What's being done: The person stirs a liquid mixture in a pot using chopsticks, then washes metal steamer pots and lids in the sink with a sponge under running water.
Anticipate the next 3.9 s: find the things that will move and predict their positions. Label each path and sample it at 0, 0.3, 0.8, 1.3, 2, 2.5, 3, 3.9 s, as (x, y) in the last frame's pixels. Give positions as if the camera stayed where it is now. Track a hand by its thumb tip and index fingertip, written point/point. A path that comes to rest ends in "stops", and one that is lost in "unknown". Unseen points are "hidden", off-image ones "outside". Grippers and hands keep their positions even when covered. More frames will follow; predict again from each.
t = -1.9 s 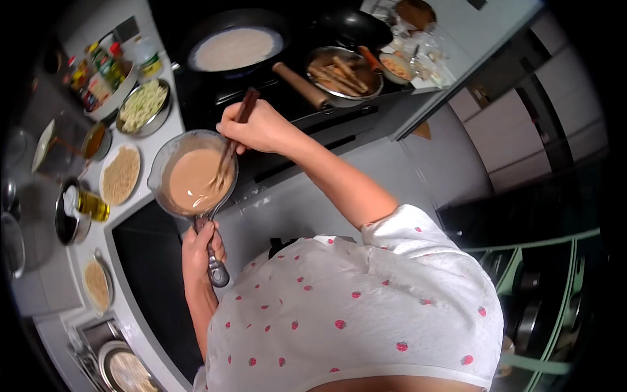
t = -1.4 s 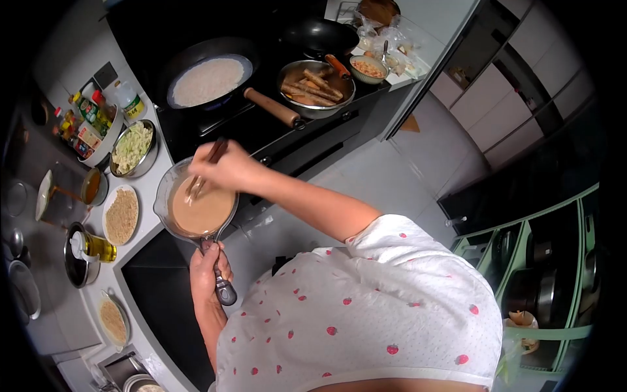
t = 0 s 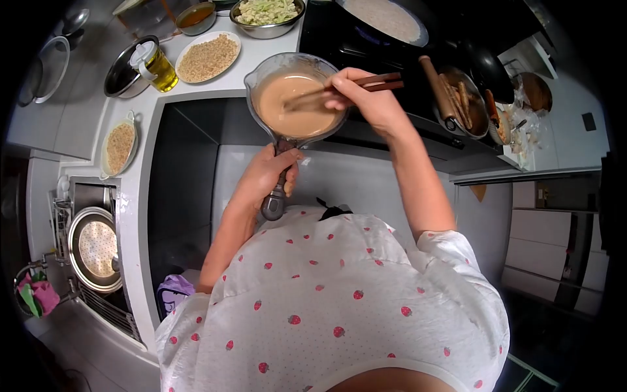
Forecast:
clear gray handled pot of batter: (296, 100) (299, 100) (297, 101) (297, 102) (294, 102) (299, 101) (295, 96) (281, 102)
pair of brown wooden chopsticks: (343, 91) (347, 80) (370, 69) (376, 70) (360, 77) (352, 80) (363, 79) (356, 82)
right hand: (335, 79)/(330, 88) (346, 69)/(340, 77) (378, 53)/(369, 59) (379, 54)/(371, 60) (371, 58)/(357, 66) (352, 65)/(343, 71) (352, 67)/(349, 77) (351, 61)/(345, 71)

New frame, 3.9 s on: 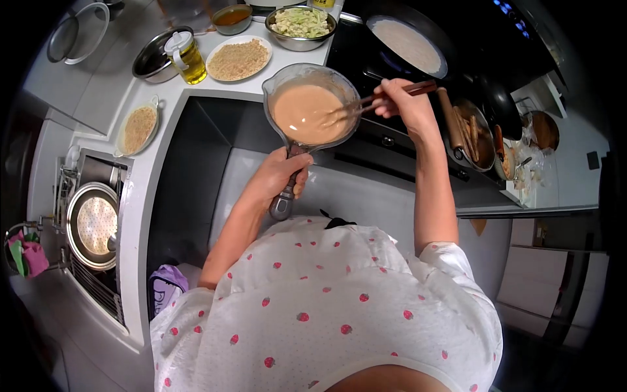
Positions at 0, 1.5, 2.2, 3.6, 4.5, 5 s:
clear gray handled pot of batter: (311, 109) (300, 108) (303, 110) (296, 109) (294, 110) (300, 112)
pair of brown wooden chopsticks: (380, 101) (363, 103) (373, 88) (349, 106) (358, 87) (342, 100)
left hand: (310, 155)/(310, 162) (301, 155)/(303, 163) (302, 156)/(303, 164) (299, 154)/(300, 161) (298, 153)/(298, 160) (302, 157)/(303, 164)
right hand: (379, 82)/(372, 90) (365, 81)/(360, 91) (364, 74)/(358, 81) (354, 84)/(349, 94) (351, 73)/(348, 85) (346, 87)/(341, 92)

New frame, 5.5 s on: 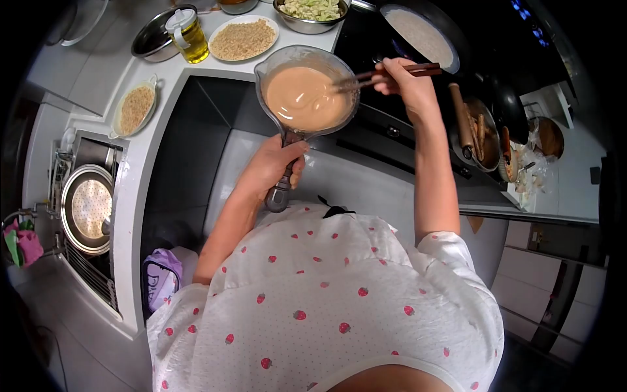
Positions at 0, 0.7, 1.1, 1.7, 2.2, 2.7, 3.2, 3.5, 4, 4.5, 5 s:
clear gray handled pot of batter: (307, 93) (312, 93) (303, 90) (304, 92) (315, 95) (302, 94) (302, 91) (305, 73) (307, 59) stops
pair of brown wooden chopsticks: (384, 77) (361, 75) (360, 89) (358, 89) (381, 73) (365, 91) (361, 87) (334, 93) (336, 77) (323, 65) (304, 79)
left hand: (305, 142)/(306, 150) (309, 140)/(309, 149) (305, 139)/(306, 147) (307, 143)/(308, 150) (315, 143)/(315, 152) (308, 140)/(308, 148) (307, 131)/(306, 140) (313, 105)/(312, 111) (317, 82)/(317, 88) (303, 82)/(314, 93) (291, 87)/(313, 97)
right hand: (381, 60)/(373, 67) (367, 62)/(358, 70) (368, 68)/(361, 77) (364, 67)/(358, 77) (378, 58)/(372, 68) (370, 71)/(367, 79) (358, 78)/(356, 81) (326, 94)/(333, 82) (333, 72)/(335, 68) (321, 61)/(323, 57) (324, 90)/(319, 67)

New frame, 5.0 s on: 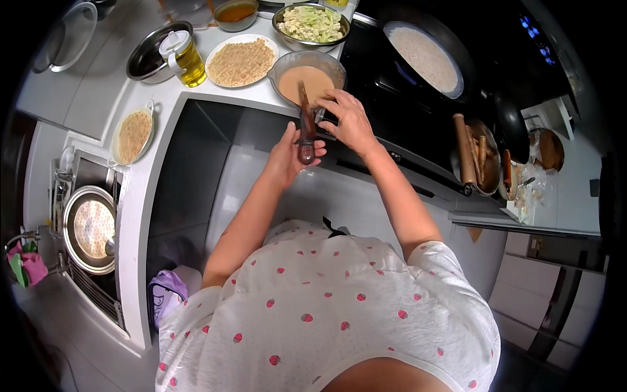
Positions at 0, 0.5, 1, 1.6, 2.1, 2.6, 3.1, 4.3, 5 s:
perforated metal steamer tray: (92, 229) (92, 229) (92, 229) (92, 229) (92, 229) (92, 229) (93, 228) (83, 266) (86, 249)
steel ladle: hidden hidden hidden (113, 220) (113, 220) (111, 222) (82, 195) (86, 202) (72, 209)
small yellow basting brush: hidden hidden hidden (116, 262) (116, 262) (116, 262) (120, 262) (118, 295) (116, 266)
left hand: (292, 123)/(314, 132) (286, 128)/(308, 134) (220, 157)/(237, 145) (108, 251)/(113, 244) (99, 283)/(99, 279) (100, 276)/(100, 274) (94, 267)/(101, 278) (86, 301)/(90, 300) (89, 283)/(87, 281)
right hand: (326, 124)/(320, 101) (333, 122)/(327, 102) (319, 100)/(283, 98) (103, 211)/(102, 210) (100, 216)/(98, 215) (109, 210)/(108, 209) (89, 202)/(89, 202) (82, 202)/(89, 200) (68, 215)/(65, 214)

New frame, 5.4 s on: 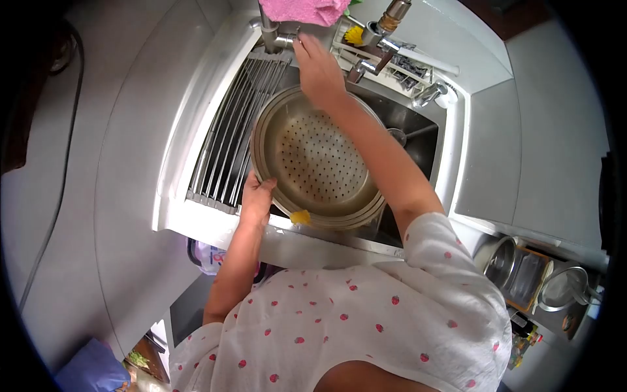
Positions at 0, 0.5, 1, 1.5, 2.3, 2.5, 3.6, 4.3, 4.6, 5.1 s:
perforated metal steamer tray: (319, 157) (321, 158) (333, 160) (328, 163) (359, 144) (372, 135) (345, 144) (304, 156) (283, 150) (286, 154)
green scouring sponge: hidden hidden hidden hidden hidden hidden hidden hidden (387, 159) (365, 141)
small yellow basting brush: (300, 217) (302, 217) (310, 221) (304, 224) (300, 193) (320, 190) hidden hidden hidden hidden
left hand: (274, 180)/(270, 162) (272, 180)/(269, 163) (283, 184)/(281, 166) (278, 186)/(276, 170) (293, 157)/(291, 152) (309, 160)/(306, 155) (296, 190)/(296, 176) (272, 212)/(265, 193) (254, 212)/(244, 189) (255, 209)/(252, 189)
right hand: (304, 61)/(299, 42) (303, 55)/(304, 42) (306, 107)/(302, 112) (291, 117)/(287, 120) (424, 158)/(426, 154) (436, 161)/(436, 161) (416, 179)/(415, 174) (371, 136)/(377, 127) (374, 167)/(371, 156) (379, 151)/(376, 136)

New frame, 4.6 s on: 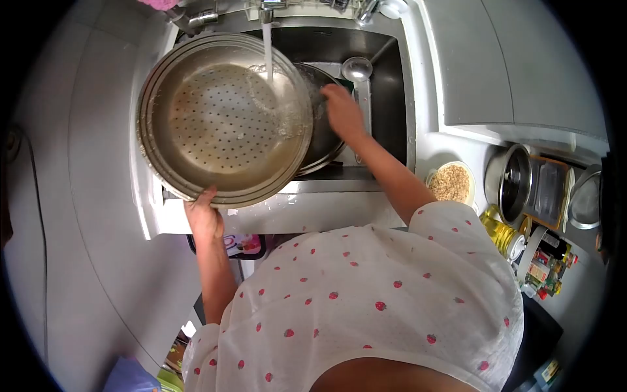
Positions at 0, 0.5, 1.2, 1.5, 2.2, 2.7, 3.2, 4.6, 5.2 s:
perforated metal steamer tray: (224, 119) (232, 120) (245, 119) (245, 116) (232, 112) (259, 119) (265, 112) (246, 114) (259, 116)
green scouring sponge: (345, 88) (314, 79) (274, 69) (201, 105) (289, 94) (231, 93) (204, 78) (240, 161) (208, 88)
left hand: (214, 189)/(200, 169) (217, 185)/(208, 167) (235, 174)/(225, 155) (236, 169)/(228, 151) (222, 170)/(208, 145) (239, 166)/(228, 144) (246, 156)/(230, 129) (196, 154)/(204, 138) (229, 166)/(215, 146)
right hand: (333, 101)/(327, 91) (345, 86)/(337, 72) (278, 64)/(286, 58) (206, 112)/(205, 102) (296, 101)/(285, 97) (231, 109)/(226, 98) (209, 98)/(198, 84) (255, 170)/(241, 158) (225, 97)/(210, 85)

